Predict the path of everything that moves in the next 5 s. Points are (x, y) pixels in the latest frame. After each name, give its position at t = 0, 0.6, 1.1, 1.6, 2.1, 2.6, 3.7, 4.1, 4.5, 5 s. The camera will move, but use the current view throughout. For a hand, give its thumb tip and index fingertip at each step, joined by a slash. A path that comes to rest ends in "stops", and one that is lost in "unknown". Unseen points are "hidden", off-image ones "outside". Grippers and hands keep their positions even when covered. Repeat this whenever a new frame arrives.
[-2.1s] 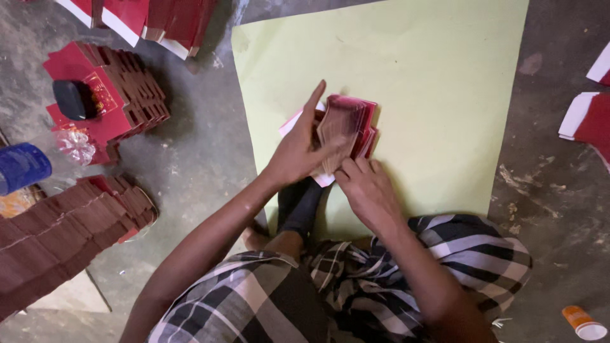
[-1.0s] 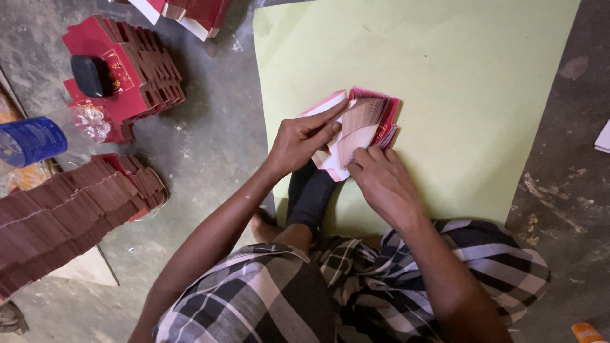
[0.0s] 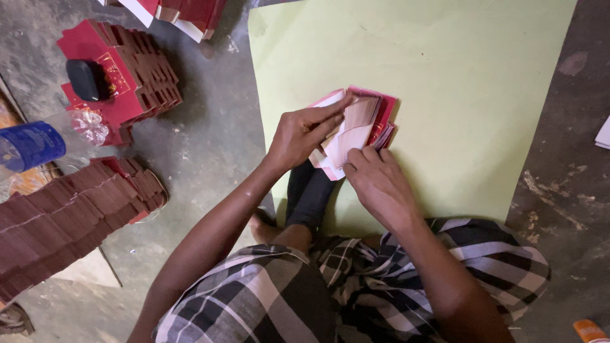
left hand: (341, 119)/(346, 94) (347, 115)/(351, 93) (349, 117)/(354, 96) (356, 115)/(358, 92) (355, 114)/(358, 92) (361, 113)/(363, 88) (356, 108)/(356, 84) (356, 109)/(358, 86) (357, 111)/(360, 100) (369, 113)/(360, 103)
right hand: (355, 178)/(349, 171) (354, 178)/(349, 172) (354, 178)/(349, 171) (353, 177)/(350, 173) (354, 178)/(350, 171) (354, 177)/(352, 173) (352, 184)/(361, 179) (365, 167)/(370, 175) (364, 167)/(367, 170) (366, 176)/(363, 171)

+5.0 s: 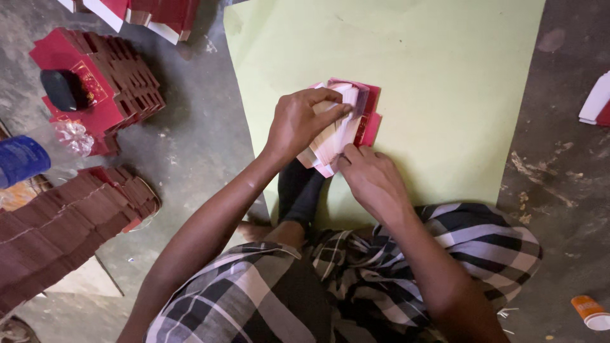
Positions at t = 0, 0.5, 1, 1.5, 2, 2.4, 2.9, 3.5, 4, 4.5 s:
stack of red printed box blanks: (334, 129) (337, 130) (341, 132) (335, 159) (311, 181) (310, 181) (303, 173) (209, 140) (85, 109) (72, 107)
black rounded case: (63, 90) (63, 90) (63, 90) (63, 90) (63, 90) (63, 90) (63, 90) (62, 112) (24, 110) (77, 113)
left hand: (346, 111)/(338, 102) (347, 108)/(333, 102) (325, 135)/(317, 94) (299, 156)/(301, 141) (279, 189)/(301, 162) (279, 176)/(298, 147) (287, 167)/(293, 160) (105, 120)/(51, 108) (50, 120)/outside (97, 119)/(48, 108)
right hand: (348, 173)/(345, 169) (371, 123)/(363, 113) (362, 146)/(369, 123) (356, 174)/(357, 152) (338, 202)/(338, 170) (336, 201)/(338, 171) (333, 193)/(343, 162) (250, 142)/(257, 128) (128, 107)/(136, 94) (116, 99)/(121, 89)

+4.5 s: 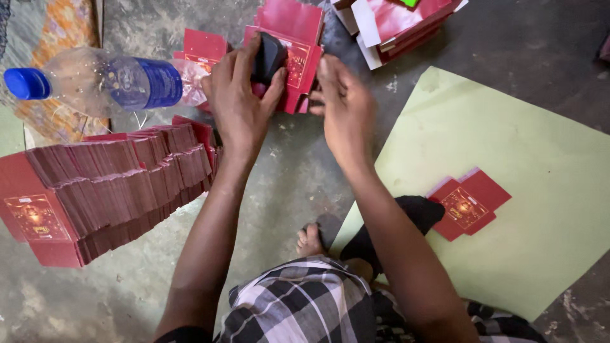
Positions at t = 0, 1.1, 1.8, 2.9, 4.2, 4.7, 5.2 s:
stack of red printed box blanks: (289, 57) (341, 76) stops
stack of red printed box blanks: (463, 205) (443, 206) (443, 213) (441, 207) (448, 206) (440, 198) (443, 202)
black rounded case: (267, 57) (318, 72) stops
left hand: (280, 73)/(252, 39) (319, 107)/(302, 83) (318, 107)/(303, 77) (308, 100)/(289, 69) (446, 213)/(434, 212) (426, 224)/(449, 213) (427, 220)/(446, 215)
right hand: (325, 73)/(322, 61) (459, 229)/(477, 223) (460, 227)/(472, 219) (457, 223)/(471, 214) (464, 237)/(430, 243) (429, 234)/(419, 245) (428, 236)/(423, 245)

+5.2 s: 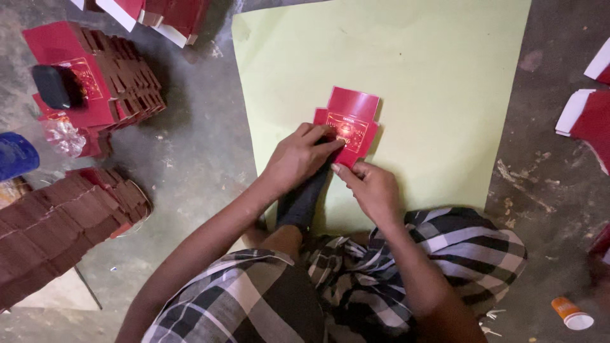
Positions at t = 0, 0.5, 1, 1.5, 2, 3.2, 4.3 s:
stack of red printed box blanks: (347, 130) (344, 127) (343, 122) (349, 121) (349, 130) (317, 176) (319, 172)
left hand: (324, 155)/(338, 141) (317, 137)/(303, 96) (310, 136)/(302, 103) (323, 142)/(320, 109) (336, 150)/(340, 126) (300, 169)/(301, 156) (299, 170)/(301, 170)
right hand: (338, 169)/(345, 179) (342, 175)/(337, 171) (340, 170)/(336, 164) (339, 184)/(344, 167) (367, 133)/(372, 123) (350, 201)/(341, 160) (339, 199)/(341, 163)

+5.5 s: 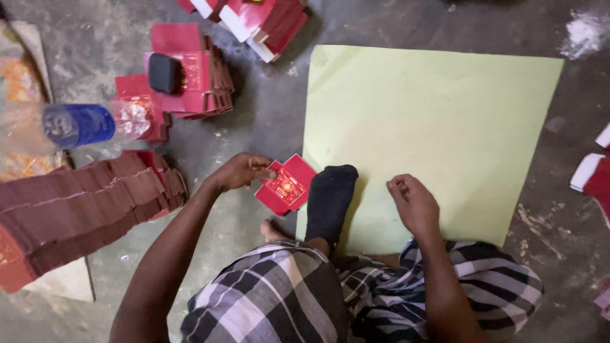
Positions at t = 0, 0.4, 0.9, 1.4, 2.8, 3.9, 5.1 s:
stack of red printed box blanks: (286, 185) (270, 183) (226, 167) (218, 160) (219, 153) stops
bundle of red card strips with white ends: hidden hidden (385, 39) (385, 39) (408, 36) (406, 180) (407, 148)
left hand: (275, 175)/(278, 170) (253, 175)/(257, 172) (204, 168)/(202, 168) (198, 162)/(179, 159) (359, 211)/(370, 208) (392, 177)/(397, 166) (384, 164)/(386, 150)
right hand: (389, 185)/(394, 186) (389, 182)/(395, 182) (386, 179)/(395, 178) (386, 177)/(396, 176) (405, 33)/(389, 33) (405, 182)/(414, 170) (404, 169)/(427, 158)

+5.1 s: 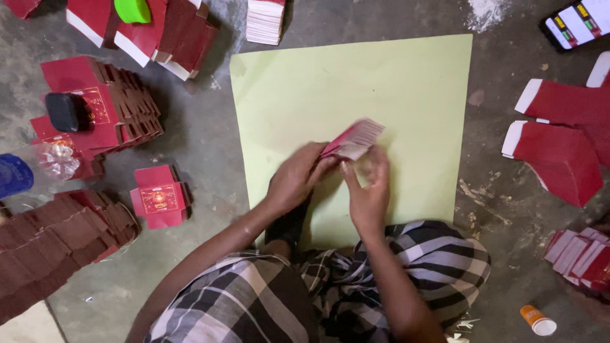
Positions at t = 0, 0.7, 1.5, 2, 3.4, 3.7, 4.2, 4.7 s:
bundle of red card strips with white ends: (348, 145) (340, 153) (354, 156) (347, 168) (334, 151) (326, 159) stops
left hand: (328, 165)/(328, 150) (328, 154)/(327, 149) (329, 167)/(337, 159) (329, 169)/(335, 164) (320, 167)/(328, 143) (315, 184)/(322, 154) (317, 182)/(323, 151) (320, 182)/(323, 149)
right hand: (349, 166)/(370, 150) (342, 155)/(349, 141) (349, 165)/(350, 163) (345, 168)/(347, 168) (380, 156)/(377, 152) (361, 144)/(361, 142) (358, 145)/(357, 139) (354, 146)/(357, 139)

